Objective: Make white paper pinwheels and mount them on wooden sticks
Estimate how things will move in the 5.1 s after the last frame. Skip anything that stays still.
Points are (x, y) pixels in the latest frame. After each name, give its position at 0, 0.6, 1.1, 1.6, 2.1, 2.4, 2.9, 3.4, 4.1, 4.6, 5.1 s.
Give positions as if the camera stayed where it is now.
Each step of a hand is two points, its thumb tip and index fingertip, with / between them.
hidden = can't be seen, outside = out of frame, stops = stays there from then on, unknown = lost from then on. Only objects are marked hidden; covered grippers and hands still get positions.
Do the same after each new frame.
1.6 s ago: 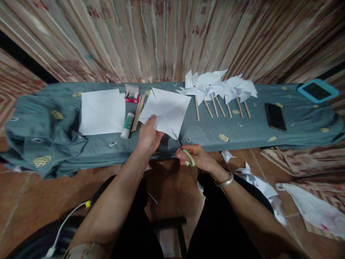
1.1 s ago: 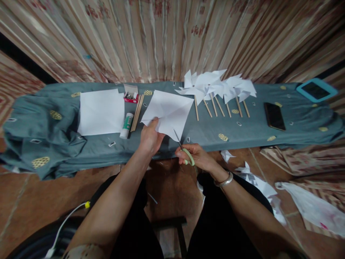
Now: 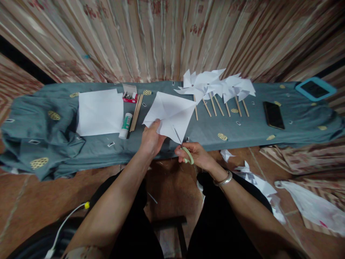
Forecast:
white paper square with diagonal cuts: (170, 115) (171, 116) (175, 118) (174, 118) (174, 118) (173, 118) (158, 114) (186, 143) (193, 116) (179, 121) (163, 108)
scissors with light green handles: (183, 147) (183, 146) (184, 147) (183, 146) (183, 145) (183, 146) (193, 150) (217, 127) (218, 122) (207, 122) (190, 149)
left hand: (161, 119)/(162, 116) (163, 120)/(163, 117) (165, 122)/(165, 120) (165, 122)/(165, 120) (164, 123)/(165, 120) (164, 123)/(165, 119) (152, 117)/(151, 111) (179, 139)/(177, 137) (172, 123)/(178, 126) (165, 122)/(168, 119) (151, 110)/(150, 106)
right hand: (174, 153)/(177, 155) (174, 153)/(177, 154) (174, 152)/(180, 157) (174, 151)/(181, 157) (174, 152)/(180, 157) (173, 153)/(179, 155) (191, 160)/(188, 160) (205, 133)/(204, 130) (204, 119)/(206, 119) (192, 125)/(194, 125) (184, 155)/(181, 158)

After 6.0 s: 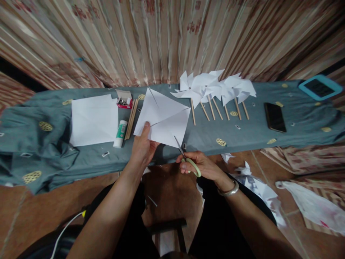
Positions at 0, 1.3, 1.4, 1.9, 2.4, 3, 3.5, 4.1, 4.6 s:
white paper square with diagonal cuts: (163, 118) (167, 121) (167, 121) (169, 123) (170, 124) (172, 125) (171, 126) (171, 126) (157, 122)
left hand: (149, 122)/(150, 117) (152, 124)/(154, 119) (152, 124)/(154, 119) (155, 126)/(158, 123) (157, 127)/(160, 124) (158, 128)/(161, 124) (158, 128)/(159, 123) (158, 128)/(159, 124) (144, 125)/(144, 119)
right hand: (178, 166)/(179, 168) (178, 165)/(178, 165) (177, 165)/(178, 165) (177, 165)/(179, 164) (177, 163)/(178, 163) (176, 162)/(177, 164) (175, 162)/(178, 165) (174, 163)/(176, 164) (185, 169)/(188, 164)

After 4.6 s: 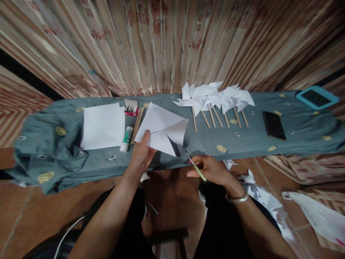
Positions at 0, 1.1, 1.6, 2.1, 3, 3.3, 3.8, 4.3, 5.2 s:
white paper square with diagonal cuts: (162, 128) (171, 136) (169, 138) stops
scissors with light green handles: (193, 163) (212, 138) stops
left hand: (149, 131)/(150, 126) (162, 135)/(161, 132) (166, 149)/(171, 142) (166, 153)/(166, 142) (163, 153)/(163, 143) (162, 153)/(161, 142) (161, 152)/(158, 143) (150, 150)/(149, 144) (172, 153)/(173, 144)
right hand: (187, 174)/(190, 169) (181, 146)/(175, 139) (174, 146)/(168, 138) (184, 144)/(182, 137) (169, 146)/(161, 140) (169, 146)/(161, 141) (168, 146)/(161, 141) (168, 146)/(162, 141) (168, 130)/(169, 130)

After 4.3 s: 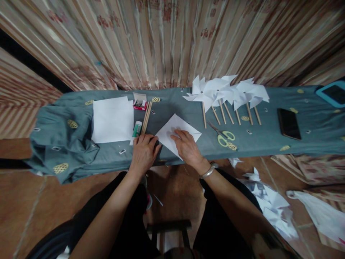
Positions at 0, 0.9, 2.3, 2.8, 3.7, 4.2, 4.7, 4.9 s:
green and white glue stick: (137, 130) (137, 130) (137, 130) (135, 132) (197, 128) (188, 129) stops
left hand: (160, 145)/(158, 138) (181, 149)/(182, 139) (169, 142)/(172, 132) (132, 139)/(131, 134) (172, 145)/(177, 138) (176, 147)/(180, 142) stops
right hand: (177, 142)/(170, 136) (176, 126)/(177, 125) (184, 130)/(178, 125) (152, 140)/(148, 138) (194, 127)/(195, 129) (182, 133)/(183, 129) (179, 133)/(181, 128) (179, 133)/(182, 130)

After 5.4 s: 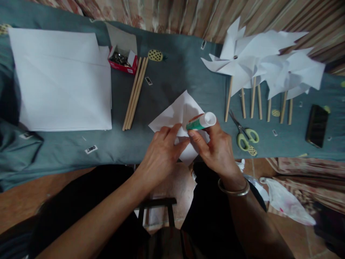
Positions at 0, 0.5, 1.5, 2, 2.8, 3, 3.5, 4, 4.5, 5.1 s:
green and white glue stick: (201, 122) (199, 121) (230, 124) (214, 140) (210, 150) (209, 151) (197, 157) (112, 119) (110, 118) (110, 118)
white glue stick cap: hidden hidden hidden (179, 149) (182, 158) (181, 156) (175, 164) (95, 135) (98, 133) (98, 133)
left hand: (184, 147)/(190, 140) (184, 147)/(189, 140) (177, 146)/(190, 138) (188, 153)/(188, 137) (190, 163)/(190, 142) (187, 162)/(188, 144) (179, 168)/(183, 153) (110, 131)/(108, 123) (178, 164)/(187, 151) (186, 167)/(191, 149)
right hand: (190, 132)/(192, 122) (188, 130)/(190, 121) (227, 126)/(215, 126) (215, 142)/(213, 142) (216, 153)/(212, 152) (214, 160)/(209, 152) (194, 170)/(191, 161) (201, 158)/(200, 144) (198, 162)/(192, 151) (201, 148)/(195, 146)

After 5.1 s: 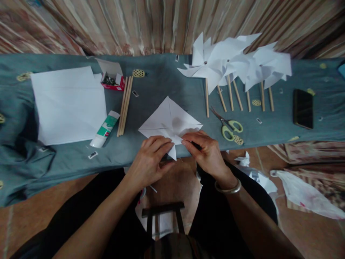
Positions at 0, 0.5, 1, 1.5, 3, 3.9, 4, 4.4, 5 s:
left hand: (175, 162)/(176, 146) (171, 158)/(175, 144) (168, 148)/(172, 145) (167, 137)/(168, 135) (170, 141)/(171, 138) (161, 145)/(169, 139) (168, 152)/(172, 143) (170, 155)/(175, 150) (171, 153)/(173, 149)
right hand: (184, 143)/(179, 142) (179, 141)/(179, 139) (183, 142)/(179, 144) (181, 142)/(177, 138) (177, 136)/(169, 130) (191, 145)/(185, 137) (193, 146)/(184, 135) (192, 155)/(178, 142) (184, 146)/(179, 144)

